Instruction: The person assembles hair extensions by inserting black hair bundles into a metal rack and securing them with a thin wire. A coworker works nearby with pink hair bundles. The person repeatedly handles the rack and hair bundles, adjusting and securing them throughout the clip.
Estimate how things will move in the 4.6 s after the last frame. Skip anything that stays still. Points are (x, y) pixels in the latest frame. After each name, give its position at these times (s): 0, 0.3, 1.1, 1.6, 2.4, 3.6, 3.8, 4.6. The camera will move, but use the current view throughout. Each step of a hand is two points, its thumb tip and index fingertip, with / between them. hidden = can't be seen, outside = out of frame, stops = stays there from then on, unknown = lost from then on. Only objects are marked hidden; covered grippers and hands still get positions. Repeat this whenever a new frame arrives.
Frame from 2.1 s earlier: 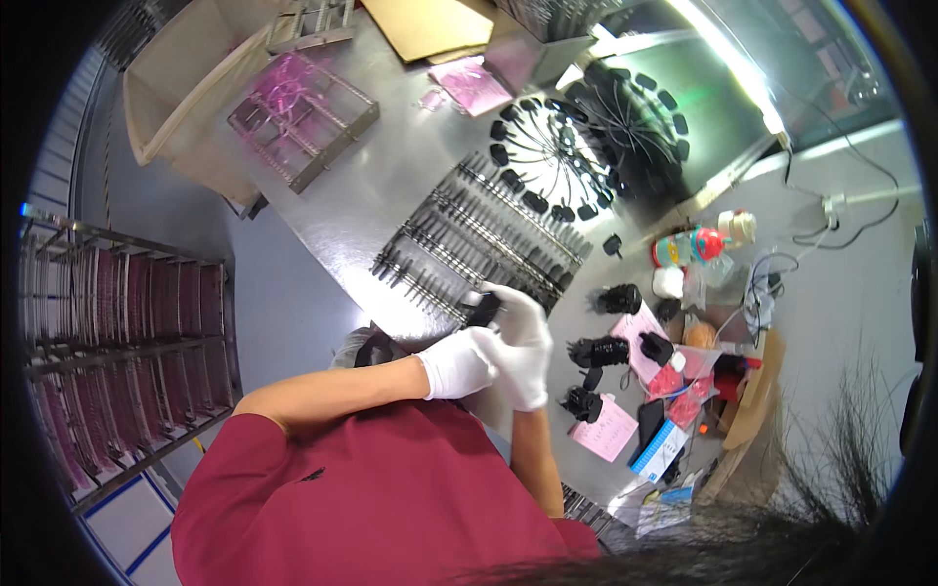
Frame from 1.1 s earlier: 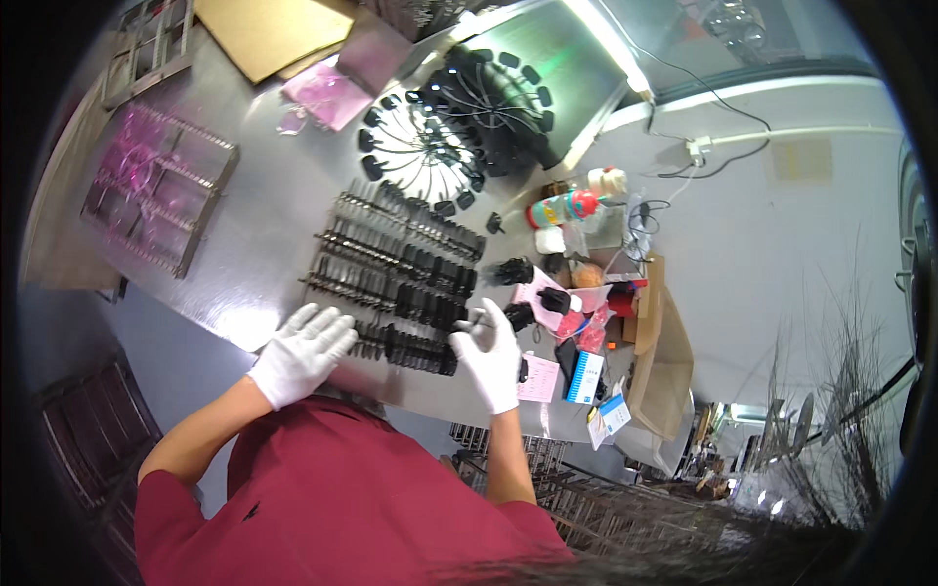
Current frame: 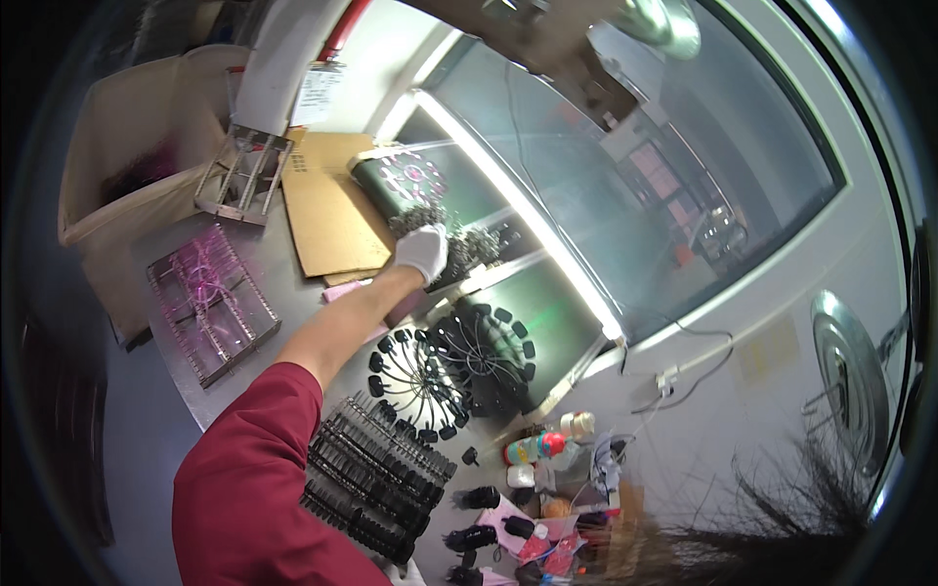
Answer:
metal rack filled with black pieces: (374, 481) (366, 473) (398, 479) (401, 475) (399, 476) (342, 477) (335, 471) (343, 470)
thin metal wire: hidden hidden (274, 375) (273, 388) (286, 451) hidden hidden hidden
clear plastic bag for red clips: (563, 554) (563, 554) (563, 554) (563, 554) (563, 554) (563, 554) (563, 554) (596, 561)
left hand: (443, 240)/(436, 236) (462, 201)/(460, 190) (257, 289)/(259, 297) (249, 300)/(251, 306) (255, 411)/(261, 412) (244, 455)/(256, 451) (233, 443)/(245, 436) outside
right hand: (422, 539)/(430, 544) (399, 549)/(398, 550) (441, 552)/(433, 566) (448, 547)/(443, 561) (448, 551)/(446, 564) (395, 585)/outside (498, 582)/(498, 583) (617, 575)/(611, 572)

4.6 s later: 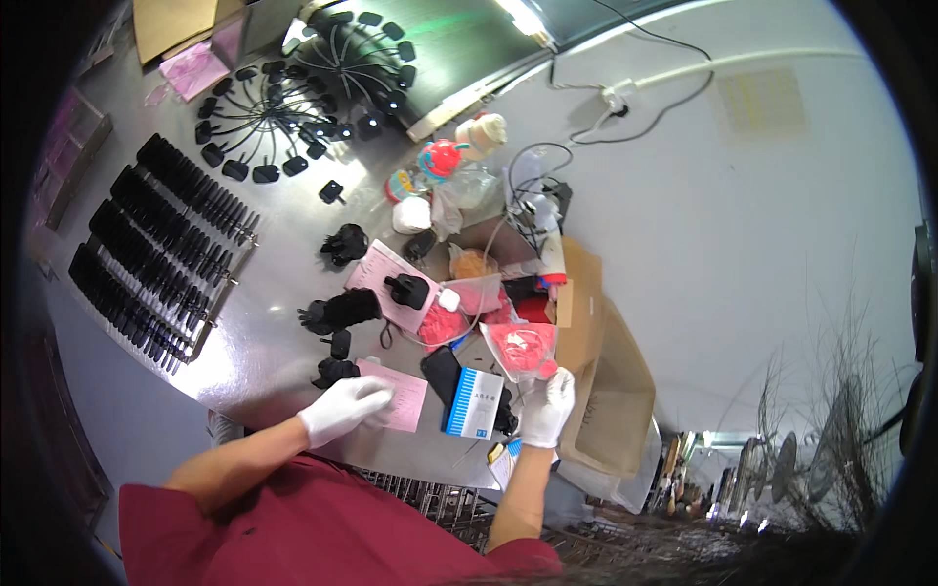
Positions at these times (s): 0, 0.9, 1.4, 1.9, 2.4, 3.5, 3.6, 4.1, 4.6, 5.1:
metal rack filled with black pieces: (164, 249) (164, 249) (164, 249) (164, 249) (164, 249) (164, 249) (164, 249) (164, 249) (164, 249) (189, 246)
clear plastic bag for red clips: (522, 349) (307, 419) (281, 421) (345, 370) (402, 229) (432, 215) (459, 223) (462, 275) stops
small red clip: hidden hidden hidden hidden hidden hidden hidden hidden (428, 302) (153, 410)
left hand: (388, 398)/(395, 393) (330, 381)/(330, 366) (250, 412)/(247, 400) (326, 319)/(333, 312) (219, 217)/(224, 209) (169, 241)/(181, 249) (168, 239)/(181, 247) (71, 243)/(81, 238) (86, 279)/(83, 241) (94, 263)/(89, 261)
right hand: (557, 375)/(549, 368) (347, 384)/(347, 365) (323, 420)/(325, 420) (432, 377)/(398, 333) (411, 209)/(414, 216) (461, 208)/(457, 213) (470, 223)/(470, 231) (373, 237)/(379, 229) (412, 279)/(418, 270) (213, 383)/(220, 374)

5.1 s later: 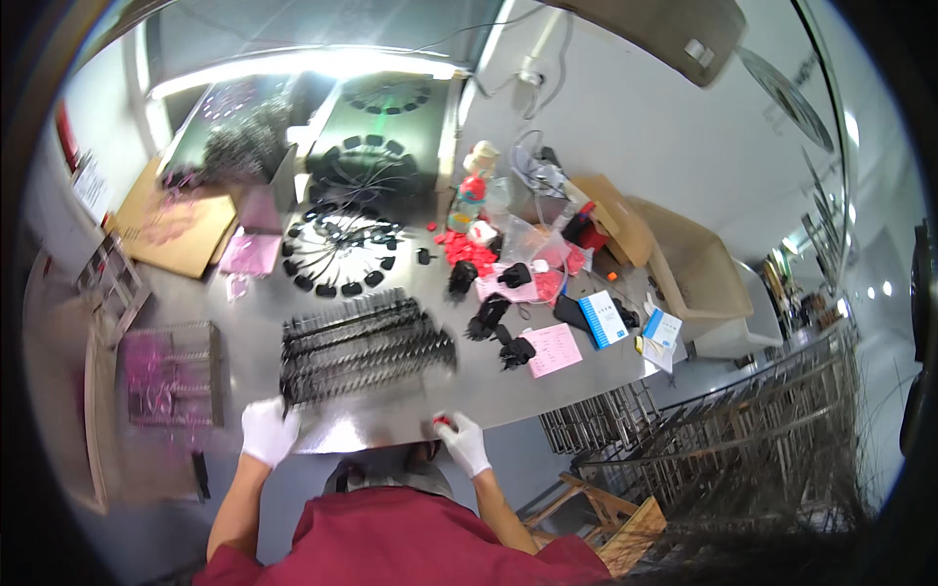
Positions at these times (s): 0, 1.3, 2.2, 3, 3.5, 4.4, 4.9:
metal rack filled with black pieces: (363, 349) (410, 278) (717, 238) (703, 132) (718, 100) hidden hidden
small red clip: (443, 422) (368, 274) (368, 274) (368, 274) hidden hidden hidden
empty slotted metal rack: hidden hidden hidden hidden hidden (717, 532) (756, 479)
left hand: (293, 412)/(285, 416) (331, 359)/(356, 377) (339, 401)/(337, 403) (391, 385)/(383, 389) (400, 398)/(391, 396) (398, 406)/(389, 404) (373, 416)/(363, 414)
right hand: (439, 422)/(439, 415) (449, 329)/(460, 314) (824, 296)/(810, 300) (791, 235)/(802, 226) (718, 481)/(731, 475) (747, 538)/(726, 550) (750, 485)/(756, 494)

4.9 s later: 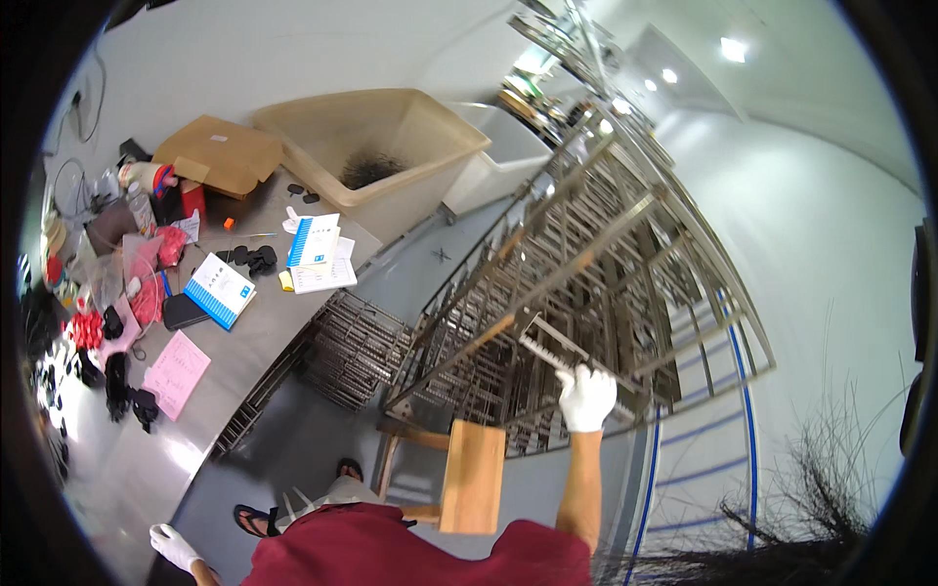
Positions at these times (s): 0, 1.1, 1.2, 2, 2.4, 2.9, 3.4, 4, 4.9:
empty slotted metal rack: (564, 356) (394, 453) (383, 452) hidden hidden hidden hidden hidden hidden
empty slotted metal rack: hidden hidden hidden hidden hidden hidden (339, 531) (161, 530) (126, 536)
left hand: (159, 524)/(156, 527) (350, 462)/(338, 432) (335, 456)/(321, 429) (225, 431)/(209, 389) (214, 437)/(201, 390) (231, 446)/(209, 398) (253, 523)/(239, 492) outside unknown
right hand: (560, 369)/(579, 376) (463, 493)/(440, 447) (450, 482)/(421, 426) (373, 349)/(378, 316) (299, 385)/(297, 375) (271, 407)/(267, 391) (391, 531)/(373, 495) (145, 442)/(158, 486) (46, 395)/(52, 399)

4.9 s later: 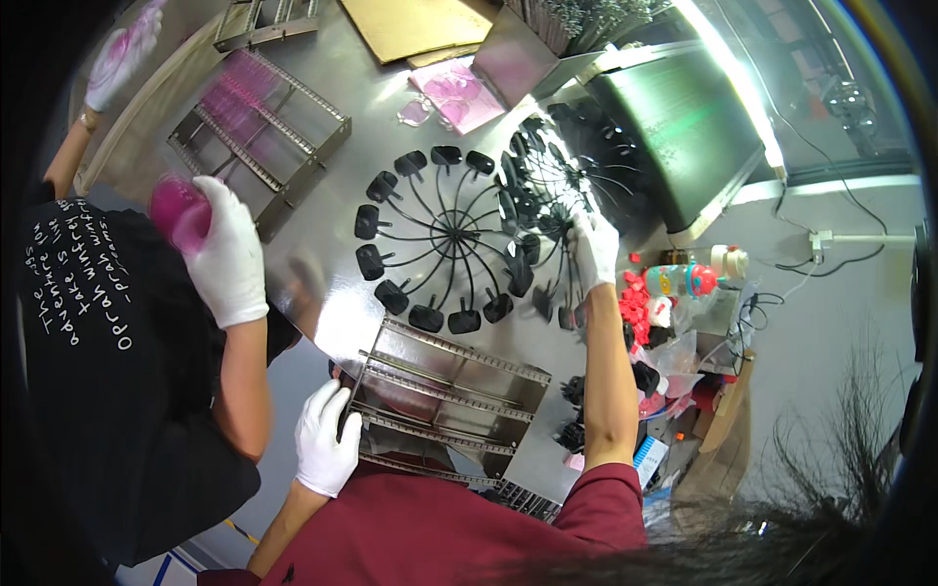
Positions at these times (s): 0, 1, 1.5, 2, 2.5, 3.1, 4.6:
empty slotted metal rack: (444, 403) (460, 390) stops
black spoked wheels of lens-shaped pieces: (564, 249) (337, 402) (345, 395) (379, 407) (433, 555) outside outside
black spoked wheel of lens-shaped pieces: (447, 237) (448, 237) (570, 187) (564, 201) hidden hidden hidden
left hand: (356, 415)/(346, 390) (371, 398)/(337, 335) (375, 417)/(324, 336) (420, 411)/(398, 326) (459, 478)/(487, 398) (424, 494)/(472, 435) (515, 522)/(582, 475)
right hand: (573, 216)/(567, 226) (467, 272)/(473, 264) (562, 210)/(576, 208) (570, 220)/(594, 216) (468, 477)/(506, 438) (439, 500)/(463, 466) (644, 423)/(674, 387)

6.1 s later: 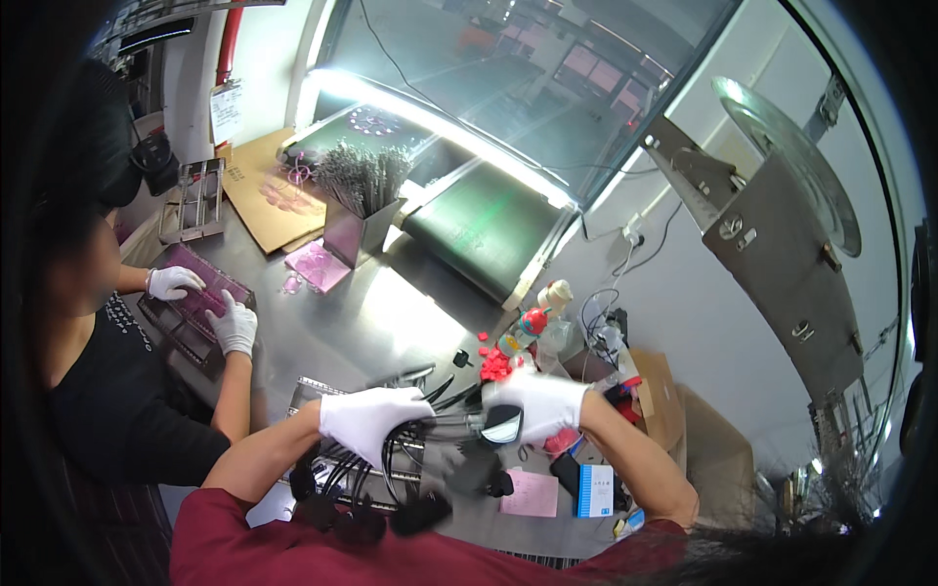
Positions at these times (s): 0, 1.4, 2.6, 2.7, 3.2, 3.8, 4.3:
black spoked wheels of lens-shaped pieces: (396, 454) (459, 387) (369, 407) (364, 405) (424, 377) (375, 420) (388, 418)
stack of black lens-shaped pieces: (501, 423) hidden (486, 481) (490, 480) hidden hidden hidden
left hand: (390, 469)/(431, 420) (461, 442)/(467, 432) (377, 426)/(397, 392) (375, 424)/(395, 389) (444, 421)/(463, 389) (389, 453)/(412, 425) (390, 469)/(420, 457)
right hand: (514, 428)/(508, 408) (431, 512)/(433, 502) (490, 494)/(485, 486) (490, 493)/(485, 488) (435, 476)/(398, 482) (377, 514)/(369, 495) (357, 501)/(340, 501)

